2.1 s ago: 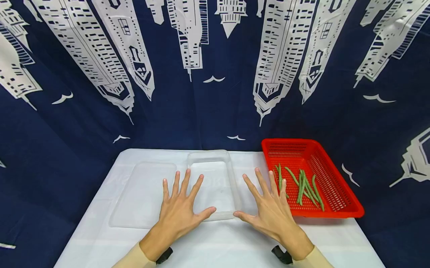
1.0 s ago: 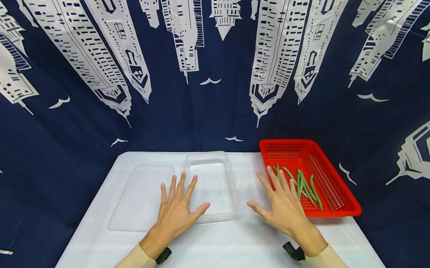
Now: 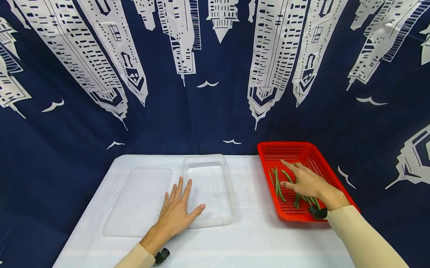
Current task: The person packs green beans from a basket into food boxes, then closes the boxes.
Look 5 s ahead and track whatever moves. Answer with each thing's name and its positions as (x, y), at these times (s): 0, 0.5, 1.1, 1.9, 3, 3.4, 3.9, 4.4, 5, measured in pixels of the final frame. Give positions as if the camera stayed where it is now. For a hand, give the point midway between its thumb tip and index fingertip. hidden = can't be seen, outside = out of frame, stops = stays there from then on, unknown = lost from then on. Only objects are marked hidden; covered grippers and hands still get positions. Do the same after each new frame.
green bean: (277, 182) (277, 182) (277, 182) (280, 183) (276, 168) (257, 166) (230, 171) (212, 175) (199, 182)
right hand: (285, 173) (277, 178) (276, 181) (283, 179) (276, 163) (259, 161) (233, 166) (215, 171) (202, 177)

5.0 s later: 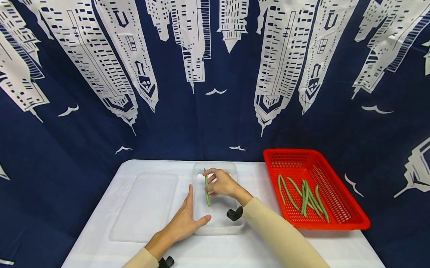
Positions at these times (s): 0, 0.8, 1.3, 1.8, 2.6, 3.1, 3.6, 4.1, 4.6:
green bean: (206, 188) (199, 196) stops
right hand: (209, 183) (209, 185) (219, 180) (235, 173) (270, 166) (282, 171) (283, 184) (283, 188) (284, 187)

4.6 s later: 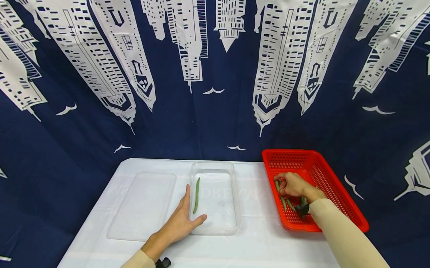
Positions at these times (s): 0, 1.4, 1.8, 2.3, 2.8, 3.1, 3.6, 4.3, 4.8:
green bean: (280, 194) (284, 180) (279, 178) (267, 177) (248, 178) (238, 179) (224, 181) (210, 185) (207, 189)
right hand: (282, 188) (284, 172) (280, 169) (268, 169) (251, 173) (241, 174) (227, 176) (212, 179) (208, 182)

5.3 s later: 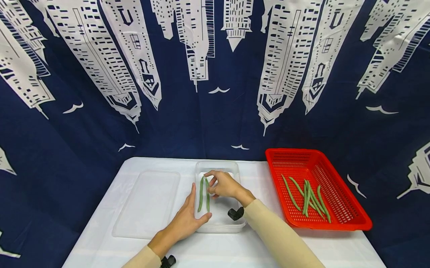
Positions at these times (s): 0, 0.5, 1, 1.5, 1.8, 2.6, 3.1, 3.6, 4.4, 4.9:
right hand: (211, 183) (214, 182) (224, 177) (242, 174) (252, 171) (275, 169) (285, 173) (289, 180) (289, 186) (290, 186)

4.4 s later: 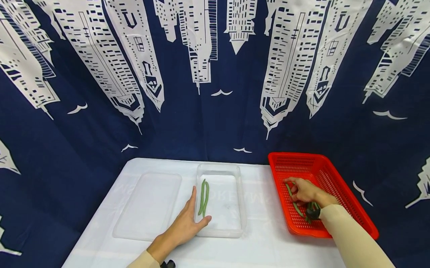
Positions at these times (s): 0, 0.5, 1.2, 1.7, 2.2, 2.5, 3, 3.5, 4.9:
green bean: (292, 198) (293, 198) (294, 195) (293, 189) (285, 185) (278, 186) (269, 185) (255, 185) (223, 186)
right hand: (291, 191) (293, 191) (294, 186) (292, 180) (284, 176) (276, 176) (268, 176) (255, 177) (224, 179)

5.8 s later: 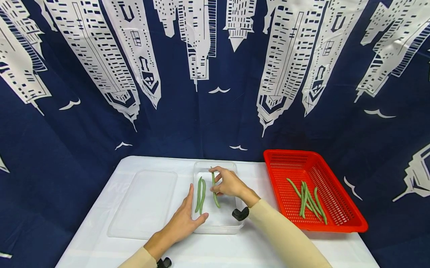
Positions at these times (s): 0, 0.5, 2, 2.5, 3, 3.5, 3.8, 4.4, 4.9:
green bean: (214, 189) (211, 191) (209, 197) stops
right hand: (214, 181) (212, 183) (233, 176) (248, 173) (265, 170) (282, 171) (289, 174) (302, 183) (305, 188)

